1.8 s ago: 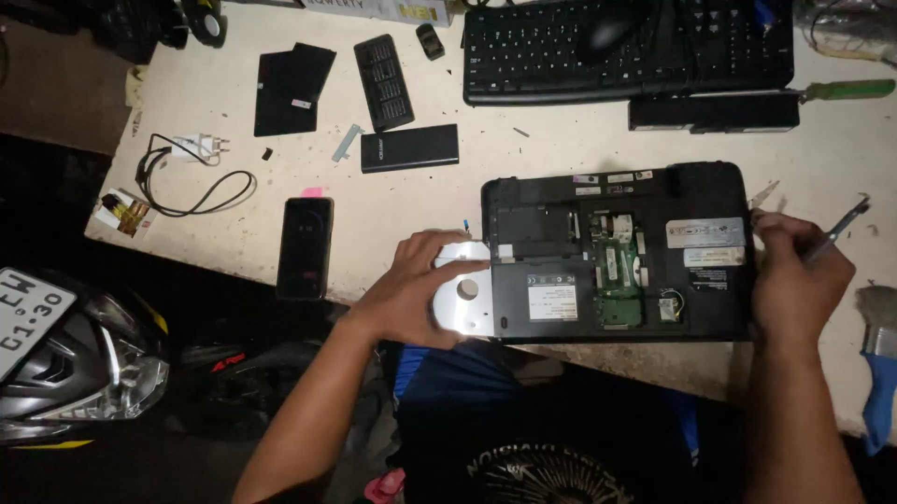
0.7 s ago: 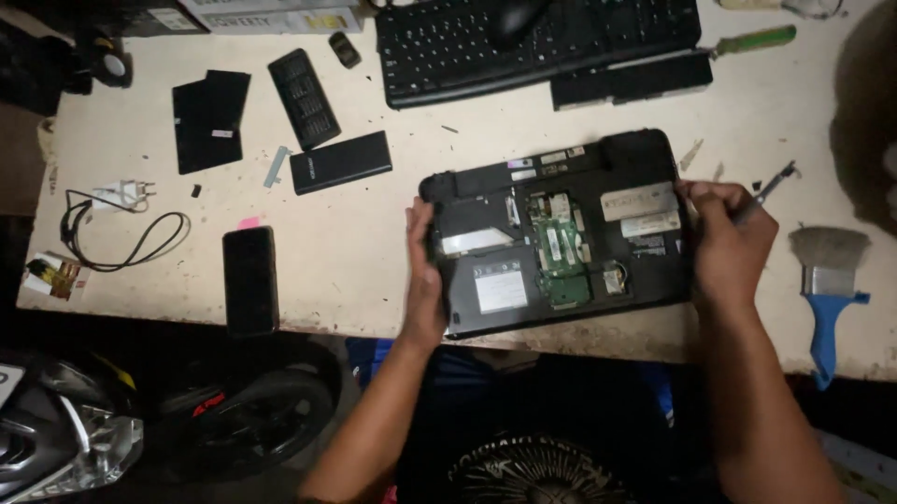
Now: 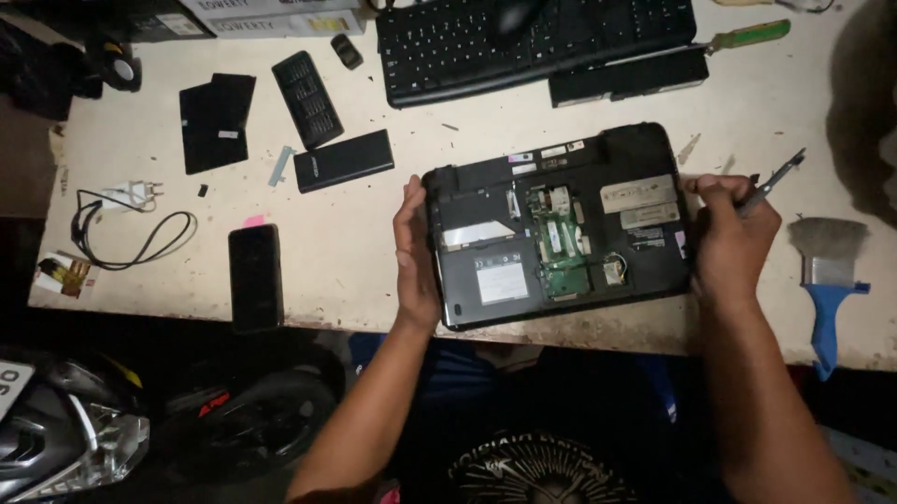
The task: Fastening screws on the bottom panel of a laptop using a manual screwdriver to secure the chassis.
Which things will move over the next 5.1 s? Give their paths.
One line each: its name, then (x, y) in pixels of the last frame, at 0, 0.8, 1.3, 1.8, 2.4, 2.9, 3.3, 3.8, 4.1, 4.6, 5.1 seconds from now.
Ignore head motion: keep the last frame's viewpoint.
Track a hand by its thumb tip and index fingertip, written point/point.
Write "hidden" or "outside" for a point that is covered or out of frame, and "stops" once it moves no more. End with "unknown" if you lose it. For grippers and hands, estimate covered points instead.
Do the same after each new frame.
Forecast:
silver precision screwdriver: (767, 188) (779, 195) (780, 199) (774, 201) (786, 195) (785, 194) (774, 186) (571, 244) stops
left hand: (400, 254)/(420, 195) (349, 222)/(386, 181) (365, 211)/(410, 165) (398, 211)/(436, 164) (416, 191)/(432, 179) (365, 191)/(363, 187) (410, 205)/(418, 205) (525, 243)/(526, 226) (522, 243)/(523, 228) (528, 247)/(524, 226) (531, 247)/(529, 233)
right hand: (707, 181)/(702, 188) (720, 186)/(721, 198) (722, 192)/(720, 202) (713, 193)/(710, 208) (721, 190)/(720, 206) (727, 189)/(731, 202) (754, 193)/(748, 181) (585, 254)/(576, 236) (579, 262)/(568, 242) (581, 256)/(573, 240) (581, 253)/(575, 241)

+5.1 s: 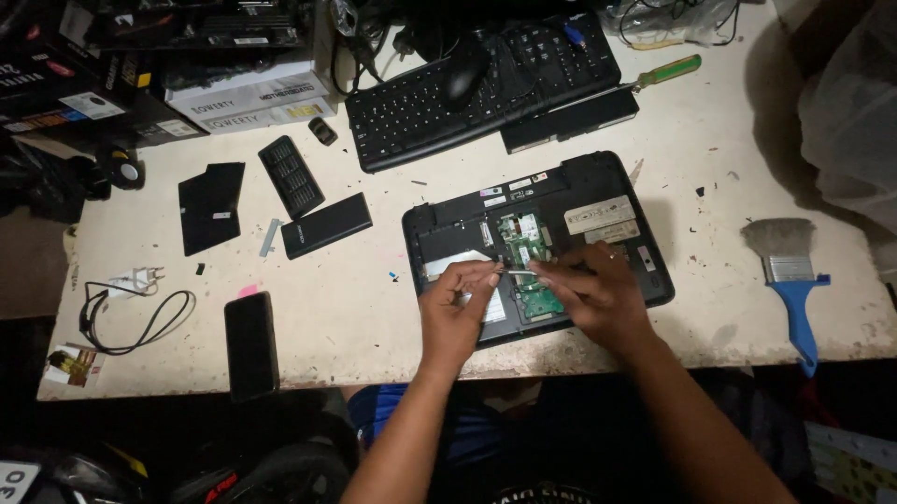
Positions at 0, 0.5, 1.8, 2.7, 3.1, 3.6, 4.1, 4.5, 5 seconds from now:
silver precision screwdriver: (535, 273) (537, 271) (580, 259) (537, 267) (504, 266) hidden hidden hidden hidden
left hand: (497, 277)/(493, 263) (496, 275)/(488, 252) (527, 295)/(518, 266) (473, 269)/(490, 258) (479, 272)/(493, 264) (512, 288)/(508, 275) (521, 296)/(517, 288) (520, 295)/(521, 284) (524, 296)/(524, 282)
right hand: (545, 276)/(535, 265) (546, 277)/(533, 265) (578, 263)/(598, 242) (538, 283)/(549, 267) (516, 285)/(510, 268) (480, 277)/(486, 267) (523, 283)/(502, 271) (529, 287)/(512, 274) (536, 283)/(509, 265)

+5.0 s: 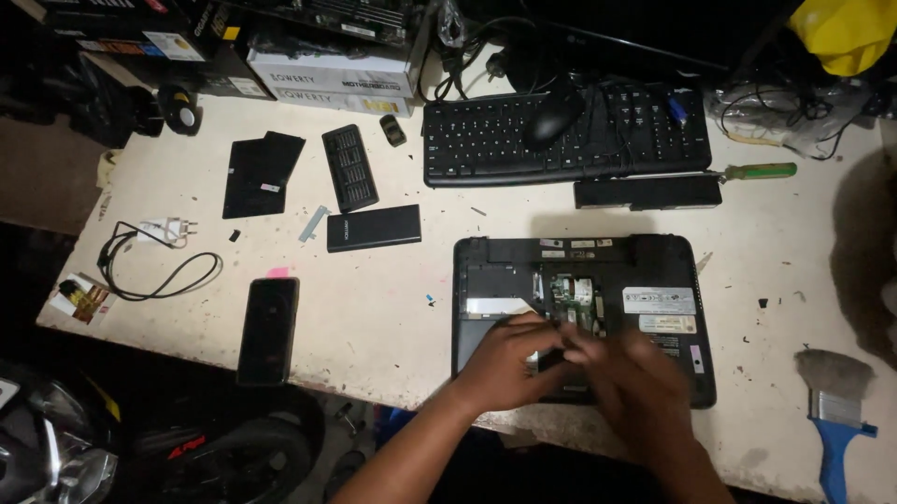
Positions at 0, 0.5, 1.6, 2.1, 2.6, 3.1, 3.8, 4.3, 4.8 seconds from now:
silver precision screwdriver: hidden hidden hidden hidden hidden hidden (634, 339) (739, 297) (734, 302)
left hand: (574, 368)/(578, 355) (563, 361)/(564, 355) (564, 359)/(571, 346) (563, 358)/(579, 349) (561, 352)/(567, 346) (567, 353)/(576, 350) (598, 395)/(585, 307) (569, 415)/(584, 339) (537, 417)/(557, 350)
right hand: (589, 358)/(571, 336) (580, 364)/(565, 338) (578, 364)/(556, 313) (593, 367)/(566, 343) (572, 345)/(554, 320) (566, 360)/(554, 337) (662, 331)/(684, 328) (751, 313)/(771, 339) (734, 314)/(749, 314)

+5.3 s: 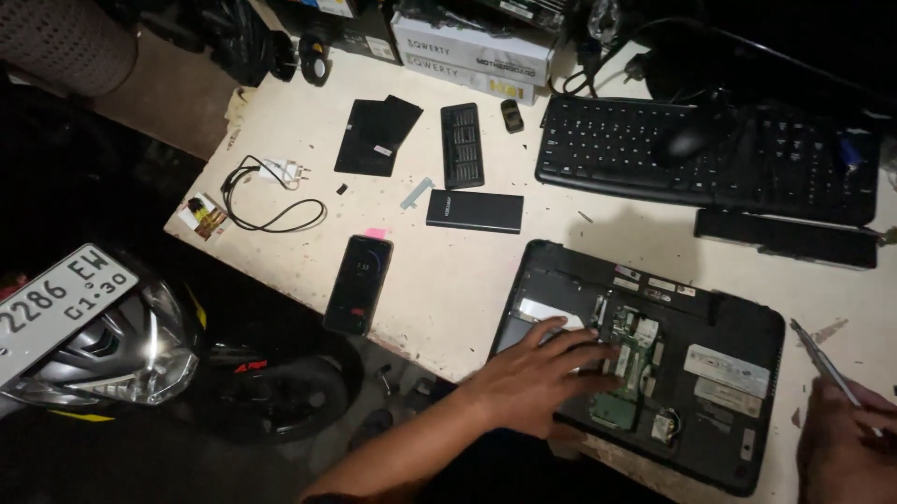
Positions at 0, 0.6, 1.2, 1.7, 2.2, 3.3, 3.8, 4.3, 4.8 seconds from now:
silver precision screwdriver: (830, 368) (817, 377) (815, 371) (817, 368) (810, 370) (798, 355) stops
left hand: (583, 442)/(619, 383) (584, 436)/(620, 378) (586, 436)/(625, 378) (588, 443)/(622, 384) (600, 442)/(629, 388) (542, 222)/(561, 223) (559, 213)/(574, 219) (429, 137)/(467, 124) (446, 123)/(463, 126)
right hand: (821, 384)/(836, 386) (810, 381)/(826, 404) (812, 385)/(823, 402) (815, 381)/(827, 399) (814, 387)/(815, 398) (788, 382)/(791, 378) (789, 381)/(795, 377) (789, 381)/(799, 374) (798, 385)/(806, 373)

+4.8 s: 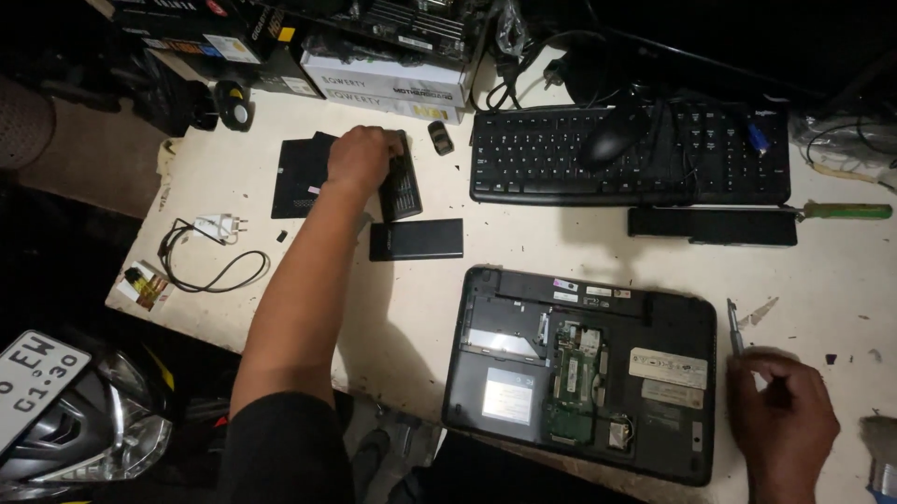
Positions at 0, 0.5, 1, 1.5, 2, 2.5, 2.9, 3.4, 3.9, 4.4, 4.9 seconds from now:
black power bank: (416, 239) (416, 239) (416, 239) (416, 239) (416, 239) (427, 244) (429, 243) (427, 246) (428, 241) (430, 241) (392, 245)
left hand: (377, 153)/(396, 152) (384, 161)/(394, 163) (388, 163)/(385, 162) (381, 165)/(383, 153) (392, 181)/(396, 166) (450, 197)/(469, 178) (470, 185)/(467, 160) (463, 203)/(472, 211) (442, 195)/(458, 184) (444, 204)/(446, 197) (471, 212)/(472, 228)

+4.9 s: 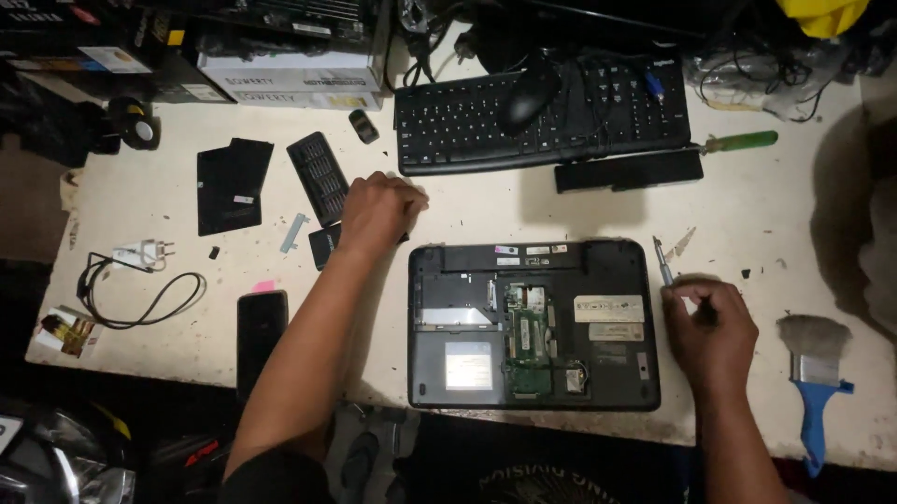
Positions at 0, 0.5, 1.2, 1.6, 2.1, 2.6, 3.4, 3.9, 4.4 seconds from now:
silver precision screwdriver: (667, 274) (667, 273) (678, 275) (678, 276) (575, 364) (578, 378) (571, 385) (561, 391) (572, 380)
black power bank: (336, 244) (332, 243) (336, 242) (360, 237) stops
left hand: (410, 197)/(415, 213) (406, 199)/(413, 206) (412, 182)/(412, 182) (430, 282)/(428, 260) (544, 358)/(545, 351) (544, 372)/(547, 363) (541, 372)/(542, 364) (543, 380)/(544, 380) (539, 360)/(549, 361)
right hand: (671, 297)/(673, 294) (669, 296)/(675, 295) (677, 291)/(685, 290) (687, 289)/(685, 279) (632, 403)/(596, 359) (611, 399)/(591, 371) (595, 395)/(565, 370) (583, 406)/(559, 379) (591, 395)/(572, 370)

